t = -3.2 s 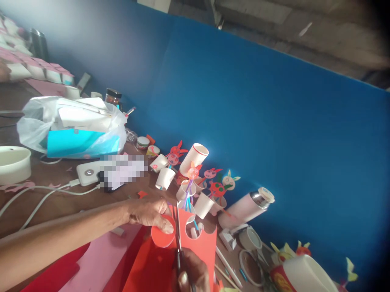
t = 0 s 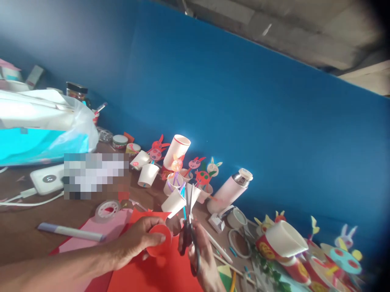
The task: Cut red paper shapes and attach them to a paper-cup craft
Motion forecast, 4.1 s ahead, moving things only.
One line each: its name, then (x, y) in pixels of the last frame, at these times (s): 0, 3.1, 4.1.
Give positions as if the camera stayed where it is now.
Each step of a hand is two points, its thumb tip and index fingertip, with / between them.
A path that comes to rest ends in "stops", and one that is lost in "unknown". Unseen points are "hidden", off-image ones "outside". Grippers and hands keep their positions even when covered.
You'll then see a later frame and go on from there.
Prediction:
black-handled scissors: (189, 223) (171, 257) (171, 258)
red paper circle: (159, 240) (151, 243) (151, 244)
left hand: (168, 237)/(166, 236) (159, 239)/(159, 247) (159, 239)/(162, 246)
right hand: (192, 249)/(185, 227) (171, 282)/(161, 265) (170, 287)/(162, 263)

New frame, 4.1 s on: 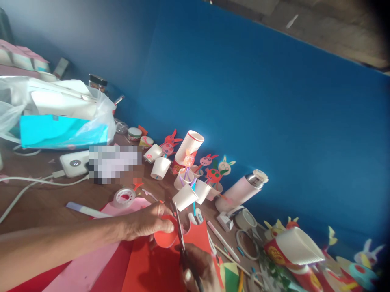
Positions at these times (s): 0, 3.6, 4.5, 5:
black-handled scissors: (183, 247) (197, 237) (196, 237) (191, 240)
red paper circle: (166, 232) (171, 214) stops
left hand: (173, 228)/(177, 235) (174, 200)/(175, 210) (173, 212)/(174, 210) (177, 212)/(175, 211)
right hand: (183, 274)/(174, 251) (197, 253)/(189, 234) (195, 255)/(188, 236) (187, 265)/(184, 238)

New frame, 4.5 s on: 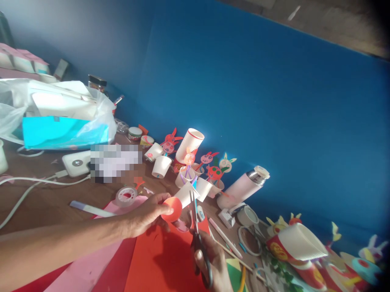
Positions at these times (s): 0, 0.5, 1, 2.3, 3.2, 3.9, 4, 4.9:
black-handled scissors: (197, 234) (192, 237) hidden (185, 241) stops
red paper circle: (172, 209) (172, 210) (169, 214) (170, 218) stops
left hand: (174, 210)/(175, 208) (178, 210)/(176, 208) (177, 210)/(175, 208) (179, 218)/(182, 216) (179, 219)/(184, 216) unknown
right hand: (196, 251)/(189, 232) (188, 261)/(186, 234) unknown

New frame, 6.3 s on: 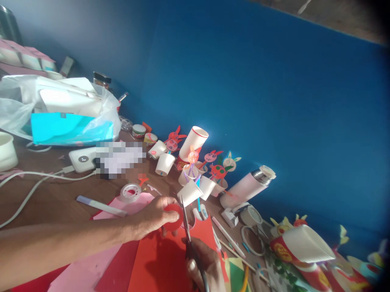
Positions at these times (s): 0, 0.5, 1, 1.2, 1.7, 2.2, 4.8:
black-handled scissors: (189, 240) (190, 241) (194, 238) (198, 235) (195, 236) (199, 232) (193, 243)
red paper circle: (173, 217) (173, 216) (173, 215) (173, 213) (173, 207) (172, 199) (175, 225)
left hand: (182, 217)/(184, 216) (181, 216)/(183, 217) (181, 214)/(183, 216) (181, 211)/(182, 213) (182, 203)/(181, 205) (179, 195)/(179, 197) (185, 223)/(191, 226)
right hand: (189, 264)/(180, 243) (190, 263)/(181, 243) (195, 256)/(187, 238) (200, 256)/(190, 236) (197, 256)/(187, 236) (199, 251)/(194, 232) (197, 270)/(185, 249)

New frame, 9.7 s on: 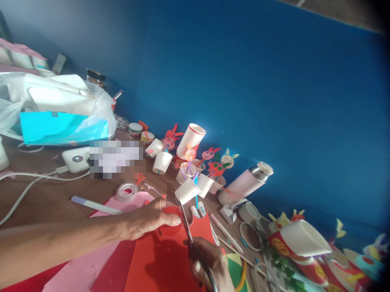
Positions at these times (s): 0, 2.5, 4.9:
left hand: (181, 222)/(190, 220) (180, 226)/(180, 231) unknown

